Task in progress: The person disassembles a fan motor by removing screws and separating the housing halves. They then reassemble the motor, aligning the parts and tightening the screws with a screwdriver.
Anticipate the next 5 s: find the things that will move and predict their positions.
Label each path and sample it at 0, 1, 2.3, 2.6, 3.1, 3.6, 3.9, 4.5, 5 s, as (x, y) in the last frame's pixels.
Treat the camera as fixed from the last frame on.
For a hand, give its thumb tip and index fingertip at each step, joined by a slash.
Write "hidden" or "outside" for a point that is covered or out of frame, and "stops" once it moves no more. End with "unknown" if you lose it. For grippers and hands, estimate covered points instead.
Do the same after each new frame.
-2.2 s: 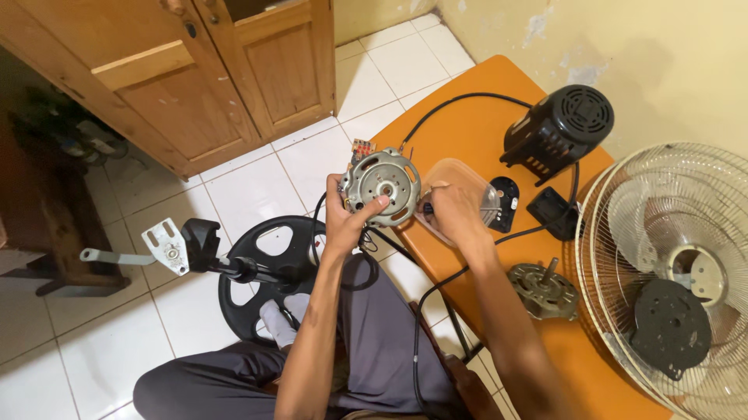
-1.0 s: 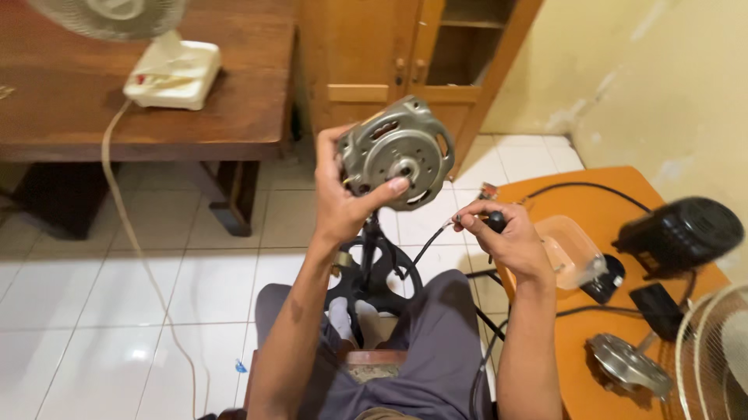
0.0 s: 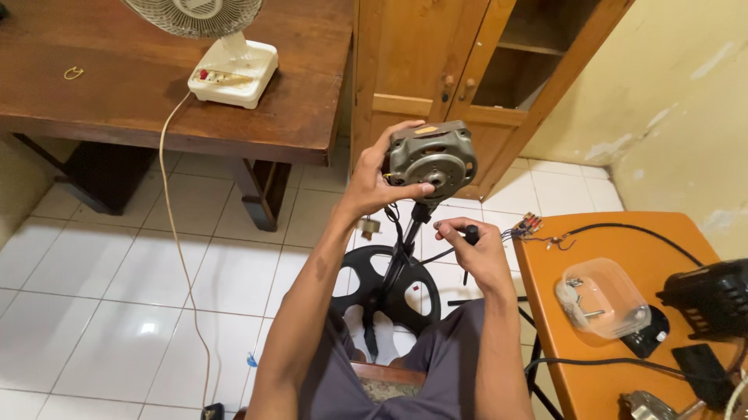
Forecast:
gray metal fan motor: (431, 160) (438, 163) (439, 161) (440, 164) (439, 164) (443, 167) stops
black-handled screwdriver: (470, 237) (453, 225) (455, 216) (456, 216) (457, 219) stops
left hand: (431, 192)/(420, 123) (436, 191)/(430, 128) (440, 191)/(429, 126) (440, 194)/(427, 126) (440, 194)/(426, 129) (441, 198)/(429, 130) (442, 201)/(430, 131) stops
right hand: (441, 227)/(437, 231) (430, 213)/(424, 212) (433, 200)/(427, 207) (435, 200)/(428, 207) (437, 203)/(431, 207) (433, 207)/(430, 210) (437, 207)/(431, 215) (436, 206)/(429, 220) (441, 208)/(435, 213)

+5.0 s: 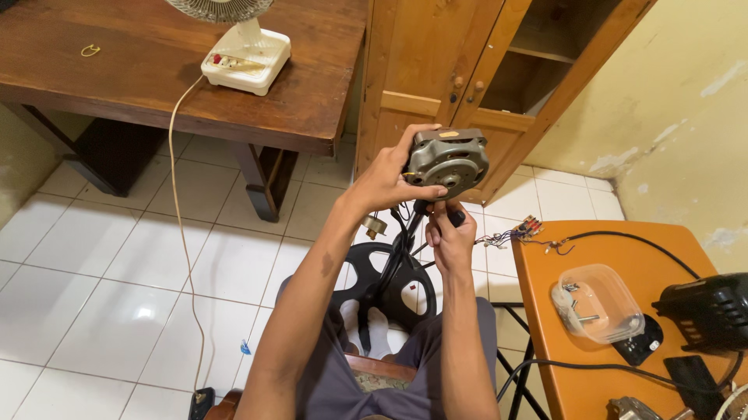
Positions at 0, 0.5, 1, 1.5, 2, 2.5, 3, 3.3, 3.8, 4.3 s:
black-handled screwdriver: (455, 217) (453, 217) (455, 219) (456, 221) (450, 221) (451, 221) (449, 219) (450, 219) (466, 243) (495, 230)
right hand: (441, 201)/(436, 207) (439, 202)/(432, 210) (441, 202)/(433, 203) (443, 202)/(435, 204) (440, 206)/(436, 203) (439, 205)/(434, 207) (440, 203)/(431, 208) (440, 203)/(432, 201) (489, 221)/(476, 219) (524, 239)/(513, 235)

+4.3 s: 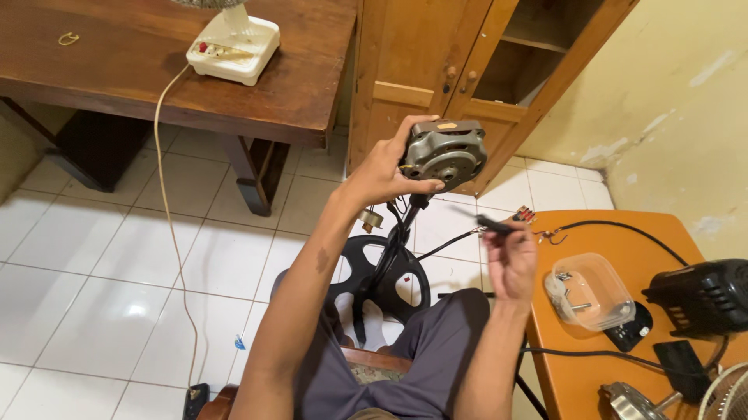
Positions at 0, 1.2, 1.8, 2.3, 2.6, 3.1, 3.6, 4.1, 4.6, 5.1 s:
black-handled screwdriver: (491, 223) (430, 223) (425, 223) (423, 222) stops
right hand: (520, 232)/(509, 228) (428, 224)/(417, 221) (429, 223)/(421, 218) (430, 222)/(421, 215) (430, 223)/(425, 216) (436, 220)/(422, 220) (435, 221)/(420, 216) (419, 221)/(422, 215) (423, 225)/(422, 219) (419, 225)/(419, 222)

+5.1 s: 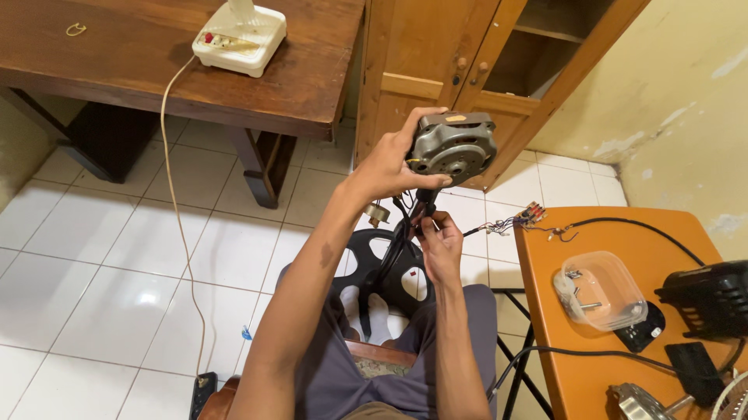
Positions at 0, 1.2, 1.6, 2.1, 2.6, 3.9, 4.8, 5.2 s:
black-handled screwdriver: (428, 212) (427, 215) (428, 214) (432, 211) (428, 210) (467, 222) (482, 183) (480, 188)
left hand: (449, 184)/(443, 108) (448, 182)/(445, 108) (450, 178)/(446, 103) (449, 179)/(445, 104) (449, 179)/(444, 104) (443, 186)/(449, 105) (439, 180)/(433, 120) (441, 187)/(429, 125)
right hand: (426, 219)/(425, 216) (435, 217)/(433, 209) (438, 210)/(425, 211) (439, 211)/(425, 213) (432, 210)/(426, 203) (451, 219)/(454, 212) (460, 176)/(454, 173) (458, 181)/(448, 184)

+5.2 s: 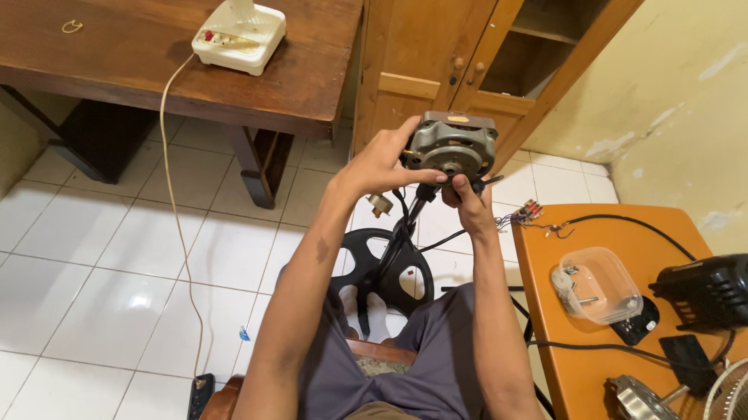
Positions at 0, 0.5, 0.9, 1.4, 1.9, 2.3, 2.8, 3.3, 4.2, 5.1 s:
black-handled screwdriver: (480, 184) (478, 186) (476, 191) (480, 192) (489, 213) (453, 230) (434, 217) (429, 218) (427, 208) (426, 207)
left hand: (445, 182)/(431, 122) (440, 184)/(429, 125) (439, 185)/(435, 117) (439, 186)/(439, 119) (442, 185)/(431, 130) (447, 182)/(437, 122) (452, 179)/(435, 128) (450, 180)/(436, 126) (450, 169)/(438, 106) (449, 173)/(437, 105)
right hand: (460, 177)/(449, 181) (460, 181)/(451, 182) (456, 181)/(450, 187) (459, 184)/(452, 188) (471, 192)/(482, 181) (457, 217)/(451, 213) (431, 210)/(426, 203) (430, 211)/(425, 202) (422, 200)/(427, 205) (431, 199)/(431, 210)

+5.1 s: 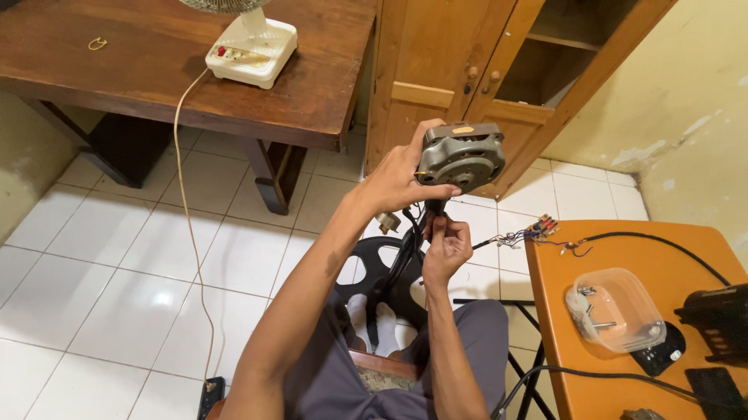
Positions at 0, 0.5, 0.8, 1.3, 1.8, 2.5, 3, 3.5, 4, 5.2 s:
black-handled screwdriver: (435, 224) (435, 222) (434, 225) (500, 224) (477, 219) (475, 230) (487, 210) (527, 200) (511, 185) (507, 187)
black fan stand with round base: (396, 265) (396, 265) (396, 265) (396, 265) (396, 267) (390, 294) (396, 269) (397, 266) (397, 263) (398, 260)
left hand: (456, 192)/(444, 120) (454, 191)/(442, 120) (454, 193)/(441, 121) (437, 195)/(418, 116) (426, 215)/(407, 156) (435, 262)/(435, 193) (424, 141)/(417, 102) (442, 164)/(425, 116) (457, 163)/(436, 112) (448, 156)/(431, 106)
right hand: (440, 216)/(440, 227) (441, 215)/(440, 226) (440, 216)/(446, 225) (487, 213)/(489, 210) (460, 209)/(476, 180) (432, 220)/(459, 191) (461, 205)/(467, 189) (485, 197)/(500, 162) (471, 173)/(496, 126) (467, 172)/(500, 127)

